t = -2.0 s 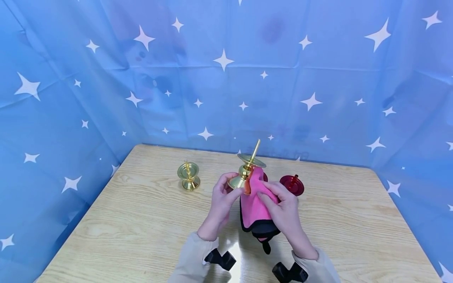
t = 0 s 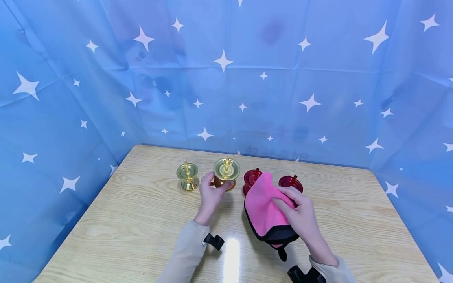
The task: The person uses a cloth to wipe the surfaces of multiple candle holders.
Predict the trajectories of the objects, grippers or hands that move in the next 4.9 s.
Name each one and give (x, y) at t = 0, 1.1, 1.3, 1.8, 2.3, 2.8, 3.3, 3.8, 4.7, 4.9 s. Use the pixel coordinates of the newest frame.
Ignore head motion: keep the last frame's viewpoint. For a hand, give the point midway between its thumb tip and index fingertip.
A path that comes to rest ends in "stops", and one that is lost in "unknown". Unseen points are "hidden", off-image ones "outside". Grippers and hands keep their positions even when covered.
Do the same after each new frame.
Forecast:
left hand: (233, 178) (230, 181) (230, 181) (229, 182) (228, 182) (222, 186) (209, 189) (195, 184) stops

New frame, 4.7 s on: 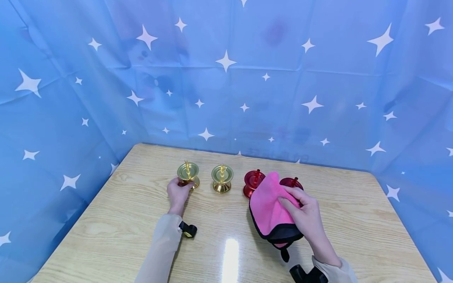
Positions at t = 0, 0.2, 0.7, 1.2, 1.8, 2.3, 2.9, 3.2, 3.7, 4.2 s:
gold candle holder: (188, 175) (188, 175) (189, 176) (190, 176) (197, 175) (206, 177) (218, 181) (224, 184) (236, 187) (240, 185)
pink cloth with black trim: (273, 209) (273, 209) (272, 210) (272, 209) (270, 208) (266, 207) (263, 206) (263, 204) (262, 204) hidden
left hand: (195, 183) (196, 183) (197, 182) (197, 181) (202, 182) (211, 184) (223, 187) (229, 189) (238, 193) (244, 191)
right hand: (285, 193) (285, 193) (284, 193) (284, 193) (283, 191) (280, 190) (278, 187) (277, 183) (276, 181) unknown

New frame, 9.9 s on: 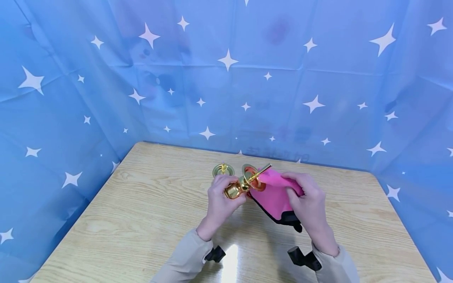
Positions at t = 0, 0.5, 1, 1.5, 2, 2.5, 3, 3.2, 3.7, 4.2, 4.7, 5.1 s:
gold candle holder: (243, 184) (247, 185) (245, 181) (244, 182) (247, 184) (247, 184) (252, 188) (251, 188) (248, 186) (249, 183) (250, 178) (257, 179)
pink cloth with black trim: (276, 197) (275, 197) (274, 206) (272, 205) (274, 202) (276, 211) (272, 217) (273, 215) (276, 213) (260, 211) (257, 212) (262, 210)
left hand: (247, 187) (251, 189) (249, 186) (248, 186) (248, 188) (249, 188) (247, 189) (248, 189) (249, 189) (254, 188) (255, 185) (260, 190)
right hand: (292, 179) (284, 182) (279, 191) (276, 191) (284, 180) (276, 190) (277, 190) (276, 192) (281, 193) (271, 188) (267, 190) (275, 188)

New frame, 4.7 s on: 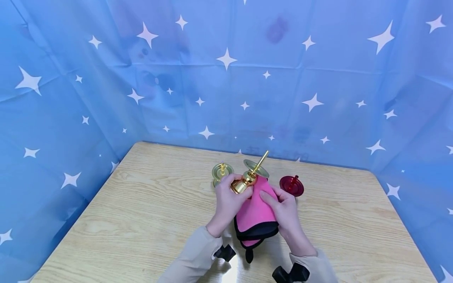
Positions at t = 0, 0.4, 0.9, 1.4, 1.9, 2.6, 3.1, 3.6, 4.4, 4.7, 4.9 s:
gold candle holder: (249, 178) (256, 178) (258, 178) (261, 174) (257, 170) (254, 167) (257, 169) (254, 168) (259, 171) stops
pink cloth with black trim: (256, 211) (261, 210) (262, 210) (260, 207) (258, 209) (257, 207) (259, 207) (264, 205) (262, 208) stops
right hand: (266, 190) (274, 187) (276, 186) (275, 183) (271, 187) (268, 185) (270, 180) (275, 183) stops

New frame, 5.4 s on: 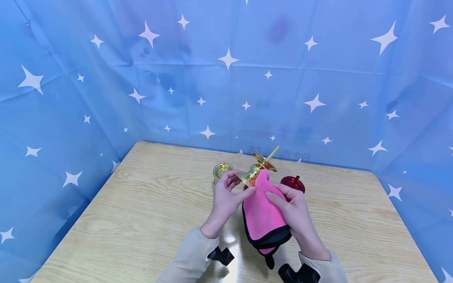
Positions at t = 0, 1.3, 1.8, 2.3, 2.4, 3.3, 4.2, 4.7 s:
gold candle holder: (257, 170) (256, 169) (251, 173) (246, 180) (246, 180) (232, 180) (203, 176) (197, 175)
pink cloth with black trim: (265, 211) (262, 209) (264, 210) (264, 214) (263, 214) (260, 213) (297, 225) (320, 234)
left hand: (254, 180) (252, 180) (250, 183) (250, 189) (249, 189) (240, 185) (212, 181) (206, 179)
right hand: (271, 189) (271, 186) (269, 189) (264, 195) (263, 196) (272, 195) (317, 208) (341, 219)

